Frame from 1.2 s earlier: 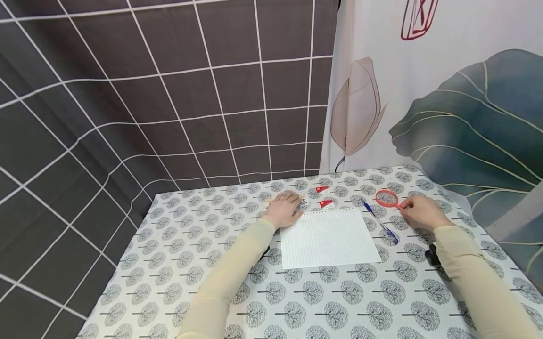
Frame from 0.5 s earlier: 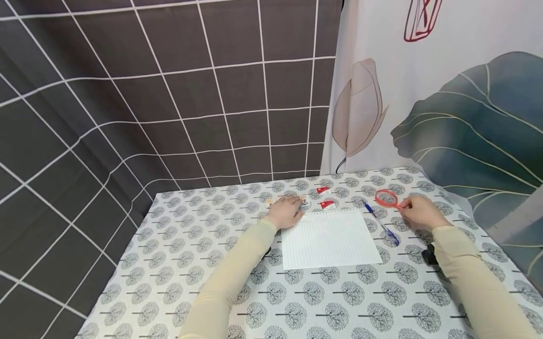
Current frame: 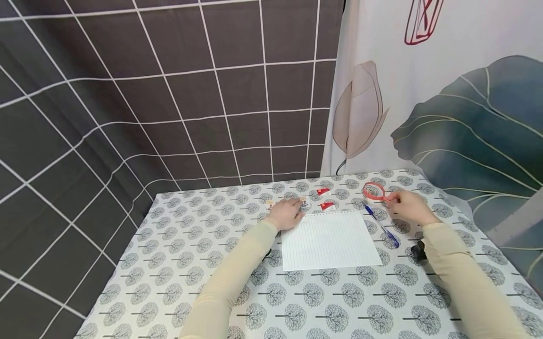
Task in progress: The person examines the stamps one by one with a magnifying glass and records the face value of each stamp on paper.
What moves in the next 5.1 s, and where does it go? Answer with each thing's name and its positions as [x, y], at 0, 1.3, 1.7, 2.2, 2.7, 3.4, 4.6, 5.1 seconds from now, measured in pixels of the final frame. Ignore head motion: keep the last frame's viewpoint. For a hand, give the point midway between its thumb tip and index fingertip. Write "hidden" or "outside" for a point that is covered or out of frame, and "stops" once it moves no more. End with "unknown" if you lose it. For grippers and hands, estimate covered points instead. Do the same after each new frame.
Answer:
red magnifying glass: [380, 195] [332, 193] [323, 199] [317, 203] [317, 207] [317, 208] [330, 198] [351, 193]
right hand: [394, 204] [344, 200] [336, 205] [330, 210] [329, 212] [330, 213] [343, 204] [363, 200]

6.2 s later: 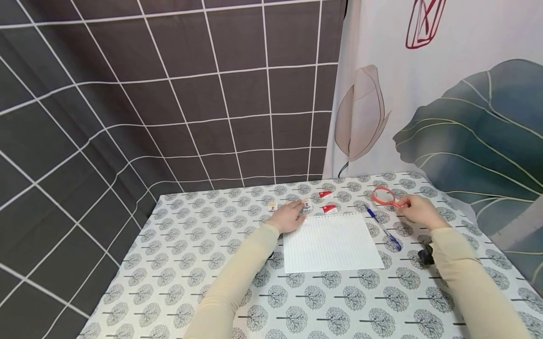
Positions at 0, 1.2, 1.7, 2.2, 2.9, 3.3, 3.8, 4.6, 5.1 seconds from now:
blue and clear pen: [384, 228] [384, 228] [384, 228] [384, 228] [384, 228] [380, 227] [368, 227] [348, 213] [353, 191]
right hand: [404, 210] [409, 219] [409, 214] [399, 204] [380, 212] [375, 212] [370, 214] [372, 213] [369, 203]

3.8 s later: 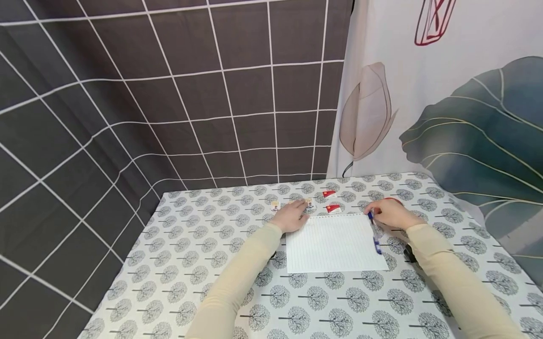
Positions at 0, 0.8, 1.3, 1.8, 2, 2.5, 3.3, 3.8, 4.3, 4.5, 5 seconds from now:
blue and clear pen: [375, 233] [354, 217] [354, 192] [351, 181] [347, 182] [351, 193] [335, 203] stops
left hand: [313, 209] [313, 209] [313, 208] [313, 214] [312, 220] [312, 225] unknown
right hand: [374, 215] [376, 214] [374, 203] [363, 199] [358, 200] [343, 206] [326, 216] stops

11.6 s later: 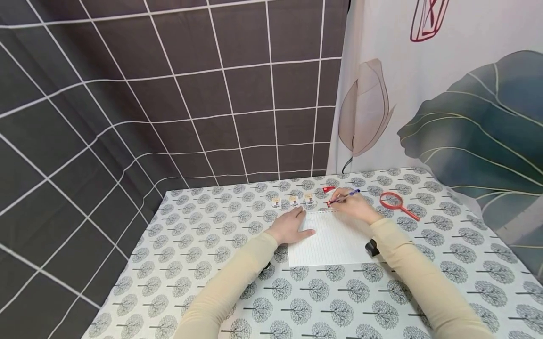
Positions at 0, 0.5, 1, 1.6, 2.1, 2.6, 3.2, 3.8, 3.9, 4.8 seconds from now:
blue and clear pen: [344, 197] [356, 197] [368, 202] [376, 213] [379, 222] [377, 230] stops
right hand: [336, 206] [346, 199] [358, 200] [369, 206] [374, 212] [375, 214] [376, 215] [376, 210] [378, 206] [412, 194]

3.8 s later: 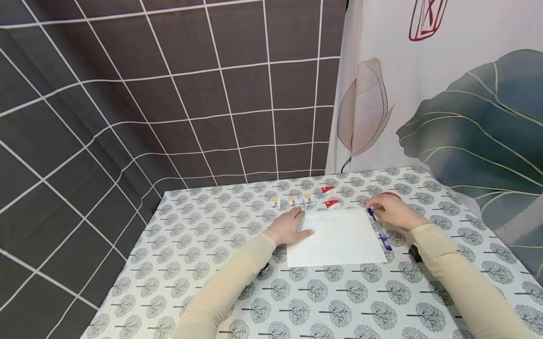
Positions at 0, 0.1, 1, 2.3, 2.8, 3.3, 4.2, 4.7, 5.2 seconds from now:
red magnifying glass: [395, 197] [395, 197] [395, 197] [395, 197] [396, 201] [396, 195] [372, 190] [356, 193] [346, 198]
right hand: [375, 210] [376, 206] [411, 194] [413, 217] [414, 217] [414, 210] [390, 202] [374, 204] [365, 209]

